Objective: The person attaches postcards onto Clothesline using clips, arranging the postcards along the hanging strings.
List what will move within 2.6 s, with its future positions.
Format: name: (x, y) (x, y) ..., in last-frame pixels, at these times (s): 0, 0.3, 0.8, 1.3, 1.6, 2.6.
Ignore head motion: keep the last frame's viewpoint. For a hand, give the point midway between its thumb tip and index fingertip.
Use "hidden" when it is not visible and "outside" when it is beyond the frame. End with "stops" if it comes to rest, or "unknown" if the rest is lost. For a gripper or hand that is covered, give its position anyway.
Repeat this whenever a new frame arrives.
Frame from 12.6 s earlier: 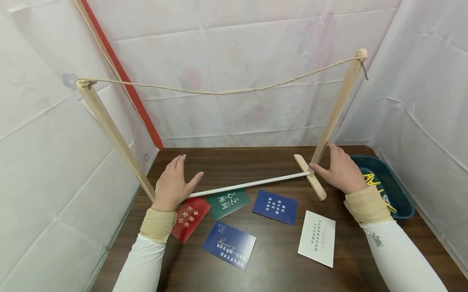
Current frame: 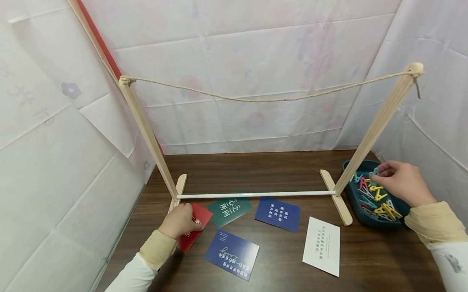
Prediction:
light blue clothespin: (376, 171) (377, 172) (373, 172) (356, 175) (344, 172) (324, 172)
right hand: (371, 176) (372, 176) (368, 178) (351, 180) (340, 178) (320, 176)

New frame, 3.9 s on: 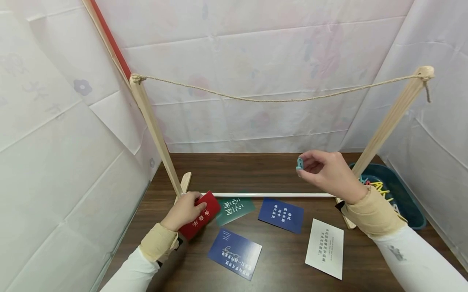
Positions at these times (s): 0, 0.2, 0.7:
red postcard: (199, 216) (199, 210) (200, 199)
light blue clothespin: (300, 164) (296, 162) (287, 158)
left hand: (199, 205) (198, 201) (196, 189)
right hand: (293, 168) (290, 166) (281, 161)

